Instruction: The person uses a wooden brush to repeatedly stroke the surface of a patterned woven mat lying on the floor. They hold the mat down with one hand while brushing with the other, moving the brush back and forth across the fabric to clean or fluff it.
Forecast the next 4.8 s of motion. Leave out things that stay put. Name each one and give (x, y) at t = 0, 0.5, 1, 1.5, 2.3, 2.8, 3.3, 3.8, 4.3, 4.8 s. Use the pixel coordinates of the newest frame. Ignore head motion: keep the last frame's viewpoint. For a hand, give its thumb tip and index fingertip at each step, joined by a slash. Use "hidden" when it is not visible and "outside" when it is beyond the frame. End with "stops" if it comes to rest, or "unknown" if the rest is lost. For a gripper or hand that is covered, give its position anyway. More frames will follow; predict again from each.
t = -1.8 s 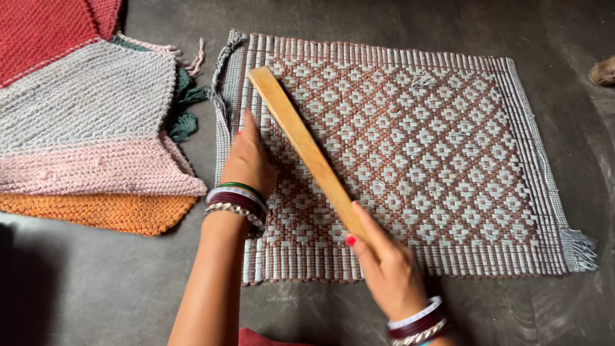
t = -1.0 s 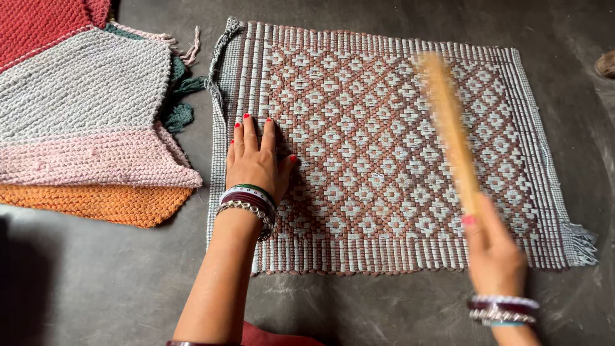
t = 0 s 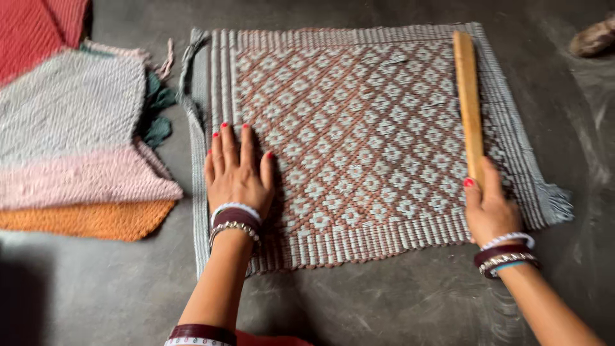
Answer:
wooden brush: (471, 113) (464, 110) (466, 109) (472, 114) (478, 111) (440, 106) (407, 106) (376, 116) (380, 107) (406, 95)
right hand: (470, 184)/(485, 162) (456, 183)/(480, 154) (456, 182)/(481, 153) (460, 185)/(487, 157) (471, 174)/(486, 159) (458, 172)/(470, 147) (445, 181)/(445, 160) (425, 193)/(429, 172) (426, 179)/(428, 156) (432, 151)/(433, 139)

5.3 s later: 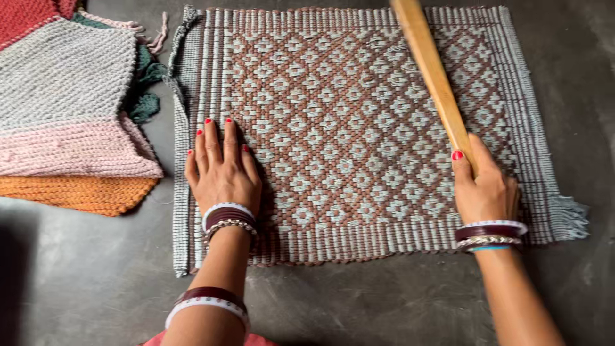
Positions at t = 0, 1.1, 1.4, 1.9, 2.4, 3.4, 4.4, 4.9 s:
wooden brush: (436, 81) (412, 100) (550, 104) (560, 134) (480, 118) (376, 125) (487, 159) (373, 153)
brown and white patterned woven mat: (363, 129) (363, 129) (363, 129) (363, 129) (379, 137) (355, 105) stops
left hand: (243, 151)/(227, 120) (246, 148)/(228, 118) (247, 148)/(231, 117) (250, 147)/(233, 115) (251, 158)/(215, 128) (252, 159)/(233, 118) (259, 162)/(233, 117) (258, 162)/(231, 118)
right hand: (454, 147)/(470, 126) (458, 174)/(467, 150) (538, 161)/(556, 151) (552, 206)/(577, 191) (487, 204)/(504, 184) (381, 216)/(396, 192) (485, 241)/(505, 213) (412, 254)/(417, 238)

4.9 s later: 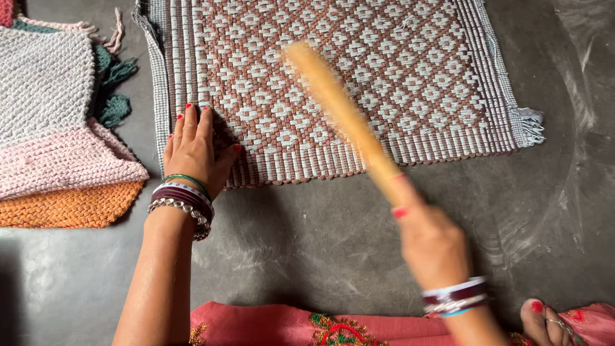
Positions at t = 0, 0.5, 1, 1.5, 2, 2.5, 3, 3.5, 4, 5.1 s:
wooden brush: (351, 121) (291, 136) (386, 102) (514, 104) (366, 90) (269, 162) (295, 131) (294, 133) (240, 196) (245, 128)
left hand: (238, 147)/(202, 106) (238, 146)/(203, 105) (238, 147)/(203, 106) (240, 147)/(204, 105) (230, 142)/(204, 105) (139, 98)/(138, 77) (140, 100)/(139, 81) (147, 94)/(145, 76) (152, 101)/(150, 83) (151, 101)/(149, 87)
right hand: (401, 211)/(404, 195) (363, 221)/(365, 206) (411, 194)/(422, 164) (506, 177)/(523, 154) (399, 177)/(408, 149) (347, 232)/(341, 196) (354, 214)/(355, 179) (354, 225)/(357, 192) (302, 256)/(298, 215) (315, 210)/(316, 175)

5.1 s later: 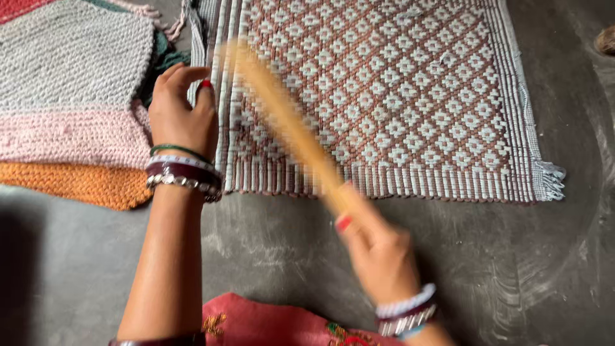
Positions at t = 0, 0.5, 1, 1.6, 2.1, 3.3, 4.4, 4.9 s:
wooden brush: (290, 127) (228, 170) (445, 115) (475, 113) (365, 80) (454, 85) (406, 90) (422, 88)
left hand: (204, 85)/(204, 72) (207, 86)/(203, 69) (277, 148)/(238, 98) (280, 149)/(237, 95) (273, 135)/(239, 94) (281, 149)/(232, 97) (279, 151)/(234, 100) (267, 131)/(234, 100)
right hand: (343, 218)/(349, 185) (298, 248)/(296, 210) (438, 184)/(461, 163) (470, 186)/(484, 162) (408, 156)/(411, 124) (459, 150)/(469, 121) (442, 170)/(442, 139) (448, 165)/(452, 137)

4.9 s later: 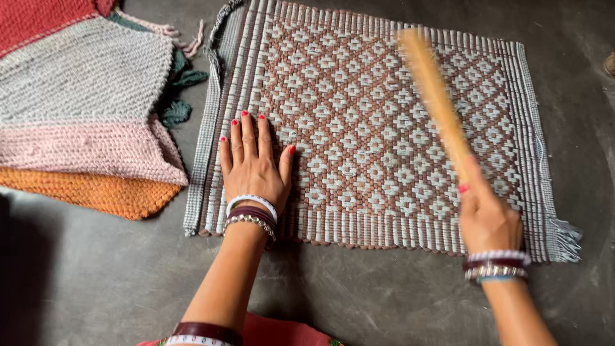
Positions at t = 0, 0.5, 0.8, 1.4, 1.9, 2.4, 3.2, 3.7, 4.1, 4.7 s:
wooden brush: (441, 110) (414, 122) (407, 118) (403, 131) (456, 114) (525, 122) (358, 103) (386, 106) (337, 84) (374, 122)
left hand: (289, 147)/(257, 116) (290, 147)/(259, 115) (290, 146)/(260, 115) (290, 147)/(261, 115) (293, 148)/(263, 115) (293, 149)/(265, 115) (293, 146)/(263, 115) (348, 150)/(332, 140) (319, 161)/(315, 140) (312, 170)/(335, 138)
right hand: (465, 187)/(470, 159) (454, 206)/(458, 179) (438, 209)/(442, 177) (456, 219)/(458, 190) (478, 202)/(486, 177) (523, 206)/(539, 179) (417, 186)/(413, 153) (384, 172)/(383, 158) (409, 163)/(424, 137) (410, 174)/(427, 145)

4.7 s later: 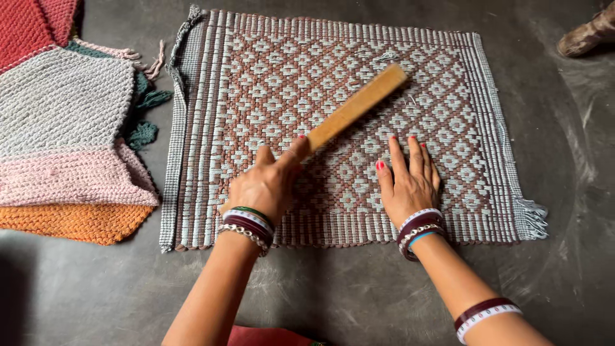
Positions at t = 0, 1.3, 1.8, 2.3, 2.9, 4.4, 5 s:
wooden brush: (338, 120) (254, 93) (266, 92) (280, 99) (280, 97) (414, 110) (432, 79)
left hand: (283, 172)/(302, 139) (236, 138)/(222, 120) (241, 148)/(229, 130) (243, 159)/(242, 121) (253, 148)/(243, 124) (379, 171)/(384, 130) (396, 138)/(407, 100)
right hand: (380, 167)/(394, 137) (387, 170)/(394, 141) (387, 169)/(395, 141) (386, 170)/(393, 142) (384, 172)/(393, 143) (435, 159)/(450, 134) (436, 159)/(453, 131)

